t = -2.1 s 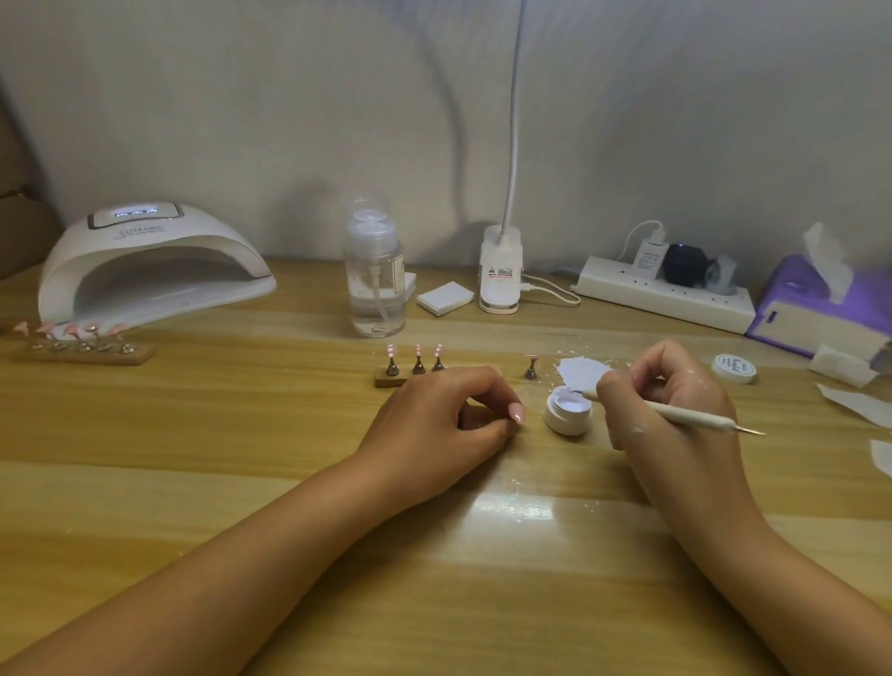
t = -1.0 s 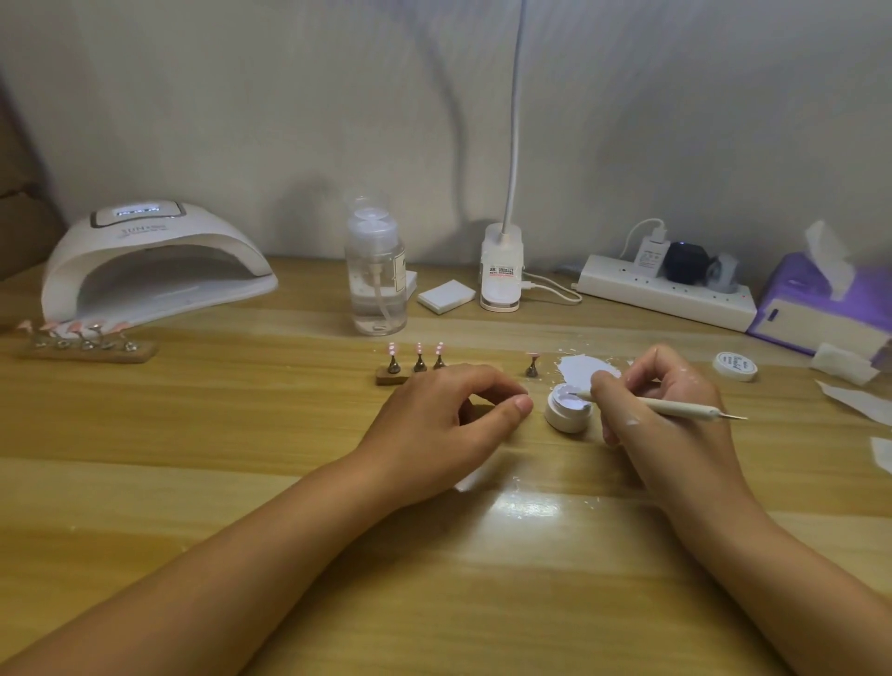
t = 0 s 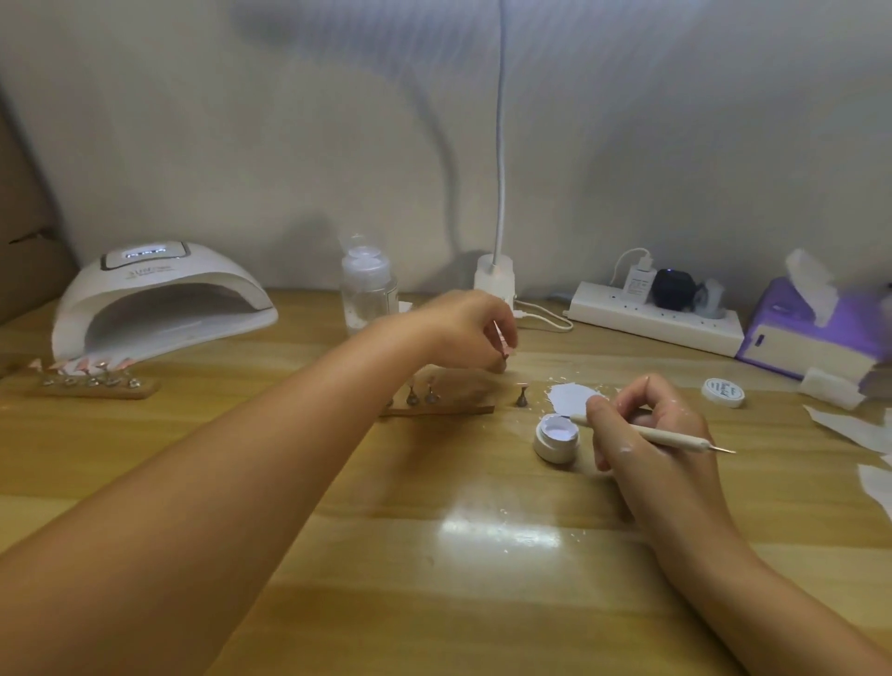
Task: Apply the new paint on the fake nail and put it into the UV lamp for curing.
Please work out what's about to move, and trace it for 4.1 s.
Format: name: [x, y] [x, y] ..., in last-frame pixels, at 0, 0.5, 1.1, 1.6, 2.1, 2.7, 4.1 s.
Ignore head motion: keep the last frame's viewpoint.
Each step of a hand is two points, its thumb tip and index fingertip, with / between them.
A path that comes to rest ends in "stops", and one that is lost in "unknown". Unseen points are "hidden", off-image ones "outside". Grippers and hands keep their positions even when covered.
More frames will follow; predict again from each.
white dotting tool: [652, 435] [642, 435] [660, 433] [645, 434] [670, 425] [639, 449] [641, 446]
pink fake nail on metal stand: [505, 354] [495, 373] stops
small pink fake nail on metal stand: [523, 396] [523, 396] [525, 389] [496, 438] [513, 446] [523, 455] [525, 455]
left hand: [504, 360]/[520, 346] [500, 371]/[507, 345] [538, 379]/[529, 370] [499, 448]/[502, 434] [513, 452]/[517, 450] [517, 462]/[526, 460] [520, 460]/[523, 458]
right hand: [591, 404]/[613, 425] [583, 403]/[604, 426] [597, 392]/[619, 420] [587, 406]/[609, 426] [602, 361]/[604, 371] [541, 433]/[571, 452] [548, 426]/[573, 442]

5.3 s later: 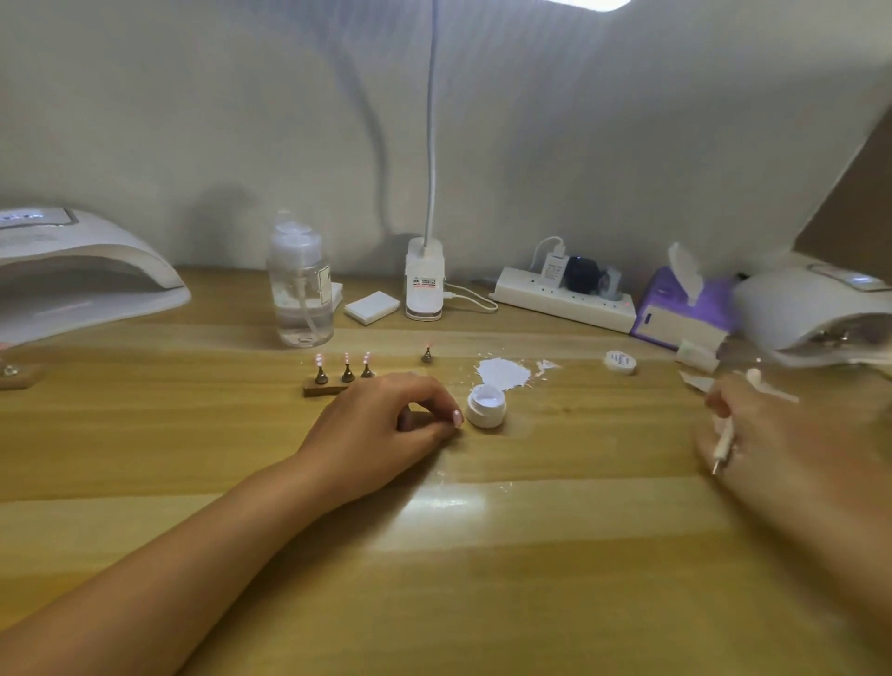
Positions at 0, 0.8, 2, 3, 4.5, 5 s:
white dotting tool: [725, 439] [377, 194] [303, 237] [320, 232] [525, 447] [595, 411]
small pink fake nail on metal stand: [457, 420] [455, 416] [455, 414] [452, 412] hidden [445, 385]
white wipe: hidden [313, 184] [271, 225] [278, 228] [451, 385] [520, 360]
left hand: [452, 428]/[458, 424] [455, 420]/[456, 415] [454, 415]/[459, 413] [449, 414]/[456, 413] [459, 399]/[461, 386] [443, 386]/[447, 387]
right hand: [700, 432]/[709, 421] [352, 174]/[324, 170] [289, 244]/[274, 212] [321, 220]/[286, 212] [485, 414]/[450, 371] [536, 376]/[528, 358]

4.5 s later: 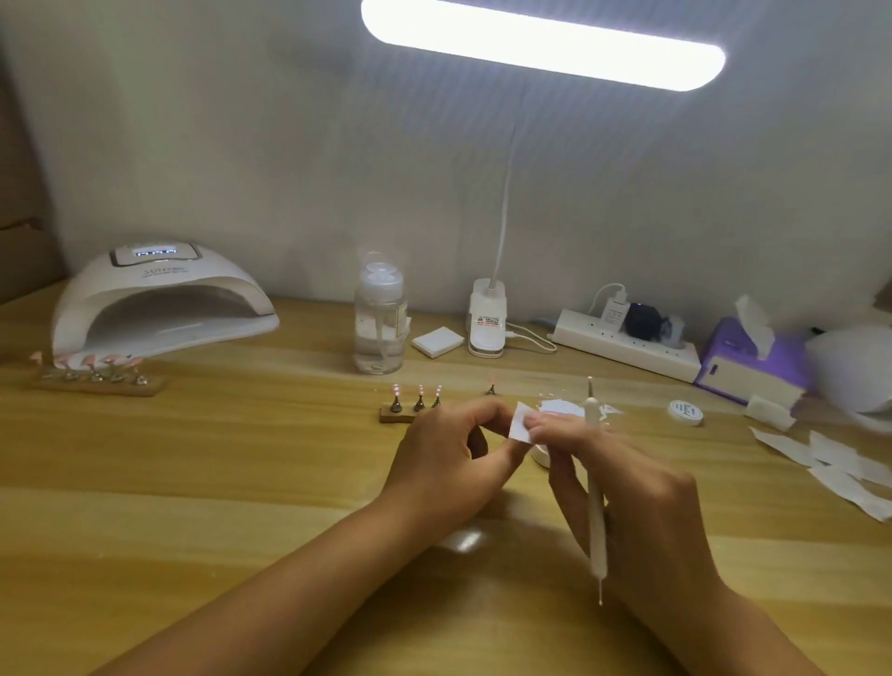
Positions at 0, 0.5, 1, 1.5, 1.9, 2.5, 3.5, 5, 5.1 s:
white dotting tool: [595, 491] [674, 461] [712, 415] [627, 455] [625, 455] [640, 443] [617, 451] stops
small pink fake nail on metal stand: hidden [517, 423] [507, 438] [524, 447] [527, 451] [516, 444] [518, 453] stops
white wipe: [523, 424] [597, 406] [655, 476] stops
left hand: [531, 438]/[533, 425] [514, 424]/[519, 425] [506, 441]/[513, 444] [523, 452]/[530, 454] [526, 456]/[533, 458] [511, 450]/[523, 450] [515, 459]/[520, 457] stops
right hand: [553, 455]/[522, 410] [612, 422]/[604, 404] [677, 383]/[679, 356] [581, 426]/[598, 452] [584, 421]/[598, 447] [580, 423]/[602, 441] [543, 433]/[565, 446] stops

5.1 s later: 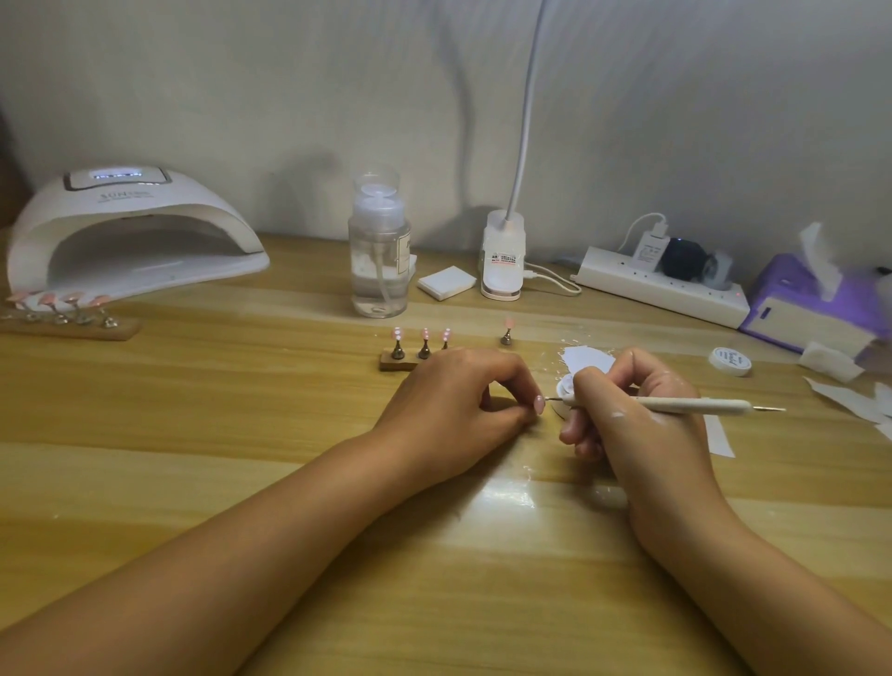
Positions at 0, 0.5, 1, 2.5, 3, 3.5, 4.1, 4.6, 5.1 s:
white dotting tool: [666, 404] [657, 405] [658, 404] [667, 378] [701, 378] [660, 412] [659, 411] [671, 413] [656, 413]
right hand: [573, 380]/[604, 400] [563, 387]/[596, 405] [563, 386]/[597, 405] [609, 352]/[629, 376] [636, 336]/[653, 355] [569, 387]/[602, 410] [571, 387]/[602, 405] [583, 391]/[603, 409] [564, 387]/[598, 412]

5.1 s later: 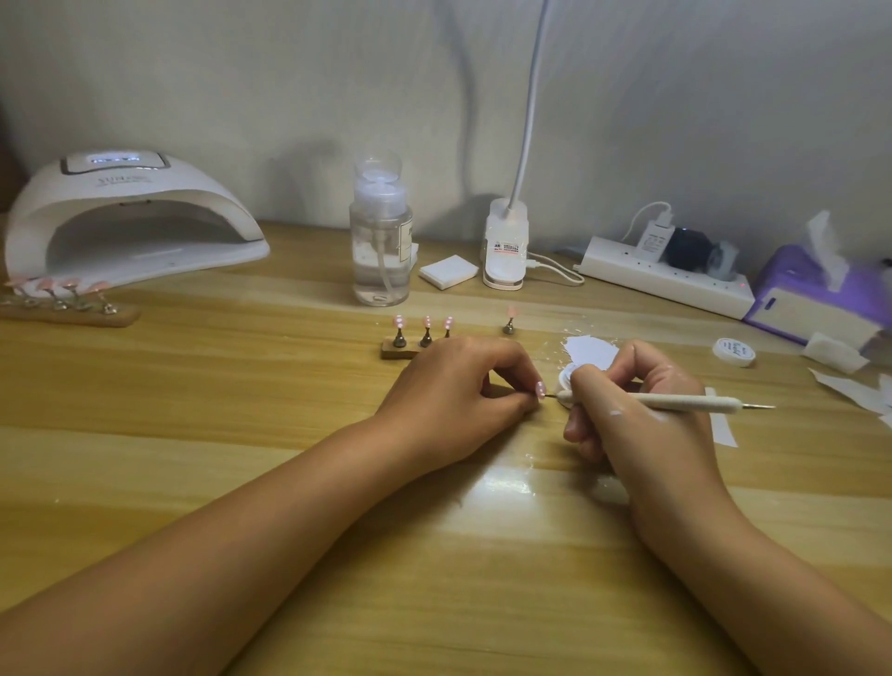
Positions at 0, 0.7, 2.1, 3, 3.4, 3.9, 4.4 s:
white dotting tool: [661, 401] [661, 400] [657, 399] [703, 401] [697, 401] [705, 411] [694, 407]
small pink fake nail on metal stand: [539, 392] [539, 392] [541, 396] [542, 391] [533, 376] [504, 298] [483, 333]
left hand: [532, 399]/[546, 397] [534, 398]/[545, 395] [535, 398]/[543, 397] [537, 396]/[542, 394] [530, 380]/[537, 365] [506, 300]/[506, 298] [490, 331]/[488, 324]
right hand: [567, 375]/[602, 400] [569, 376]/[604, 397] [572, 380]/[599, 395] [619, 352]/[652, 377] [621, 352]/[643, 375] [622, 358]/[643, 385] [606, 353]/[635, 386]

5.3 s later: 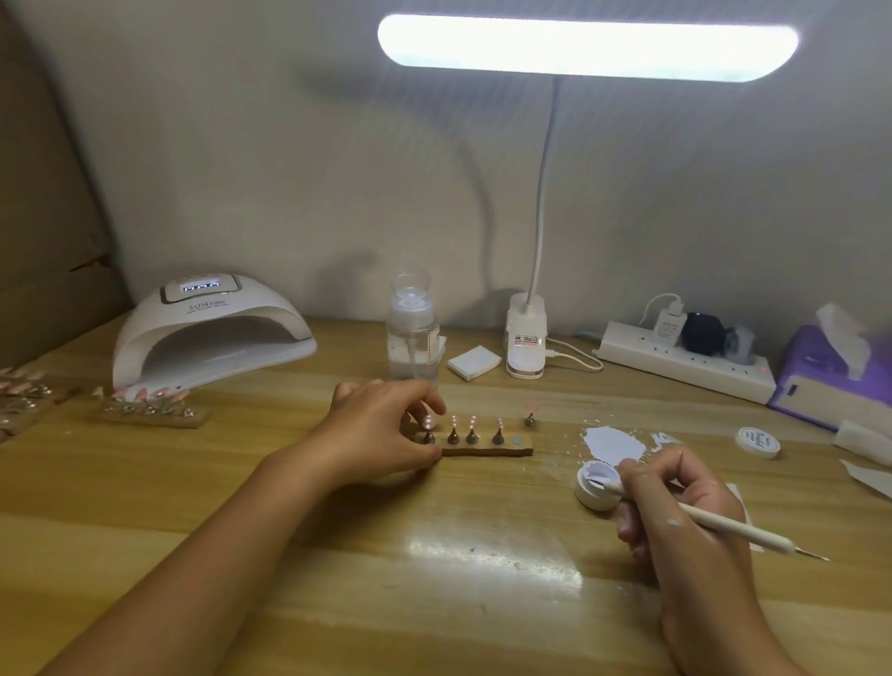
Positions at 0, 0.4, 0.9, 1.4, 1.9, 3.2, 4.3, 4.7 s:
white dotting tool: [704, 517] [702, 515] [699, 513] [703, 514] [724, 489] [701, 458] [713, 498] [687, 486]
pink fake nail on metal stand: [531, 417] [531, 417] [531, 417] [536, 420] [527, 474] [559, 500] stops
left hand: [448, 440]/[446, 411] [443, 435]/[441, 415] [440, 437]/[444, 403] [539, 408]/[528, 402] [534, 486]/[536, 475] [559, 511]/[568, 512] stops
right hand: [617, 458]/[644, 506] [615, 457]/[643, 503] [615, 455]/[640, 498] [621, 456]/[650, 497] [647, 423]/[666, 452] [653, 417]/[636, 447] [636, 454]/[664, 480] [607, 451]/[635, 476]

